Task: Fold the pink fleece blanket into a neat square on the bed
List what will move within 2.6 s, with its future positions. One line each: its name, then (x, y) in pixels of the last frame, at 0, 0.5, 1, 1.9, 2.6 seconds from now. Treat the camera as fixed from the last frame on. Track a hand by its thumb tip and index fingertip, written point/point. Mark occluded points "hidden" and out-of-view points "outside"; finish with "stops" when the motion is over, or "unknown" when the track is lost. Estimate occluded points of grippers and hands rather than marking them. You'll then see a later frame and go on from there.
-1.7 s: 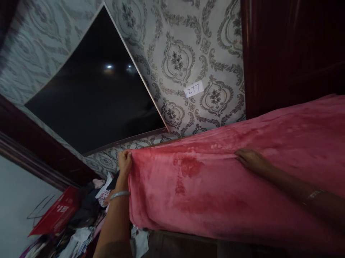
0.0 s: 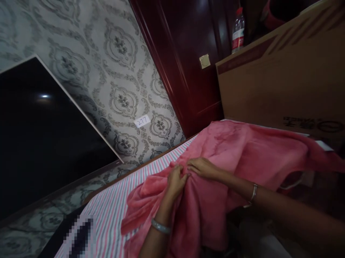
pink fleece blanket: (210, 176) (208, 174) (215, 173) (211, 180) (205, 184)
left hand: (189, 174)/(185, 173) (183, 179)/(183, 181) (167, 183)/(169, 184) (157, 184)/(157, 187) (139, 167)/(137, 170)
right hand: (187, 168)/(189, 171) (234, 144)/(226, 143) unknown

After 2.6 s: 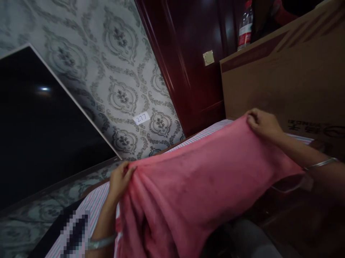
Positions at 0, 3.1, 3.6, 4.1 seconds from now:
pink fleece blanket: (202, 186) (200, 188) (200, 185) (205, 176)
left hand: (135, 166)/(133, 169) (124, 189)/(119, 191) (124, 193)/(119, 193) (144, 175)/(141, 170)

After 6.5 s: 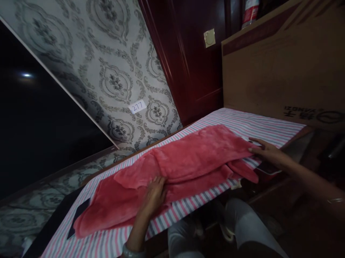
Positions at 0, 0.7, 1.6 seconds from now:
left hand: (166, 189)/(170, 183) (145, 183)/(146, 182) (165, 192)/(169, 188)

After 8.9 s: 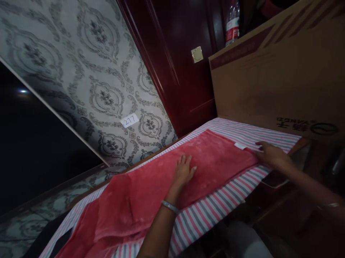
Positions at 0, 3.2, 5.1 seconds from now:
pink fleece blanket: (162, 183) (166, 175) (178, 174)
left hand: (195, 167)/(192, 157) (199, 175)/(198, 162) (187, 206)/(186, 192)
right hand: (251, 148)/(251, 145) (244, 141)/(249, 144) unknown

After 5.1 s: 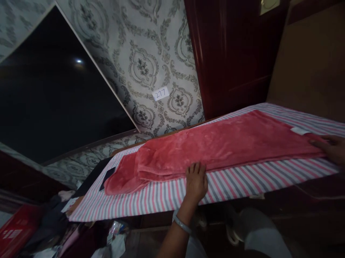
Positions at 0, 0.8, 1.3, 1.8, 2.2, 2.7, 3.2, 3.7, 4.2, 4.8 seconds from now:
pink fleece blanket: (199, 149) (187, 151) (174, 154) (169, 156) (168, 155) (165, 156) stops
left hand: (204, 176)/(204, 166) (226, 160)/(229, 149) (203, 138)/(207, 139) unknown

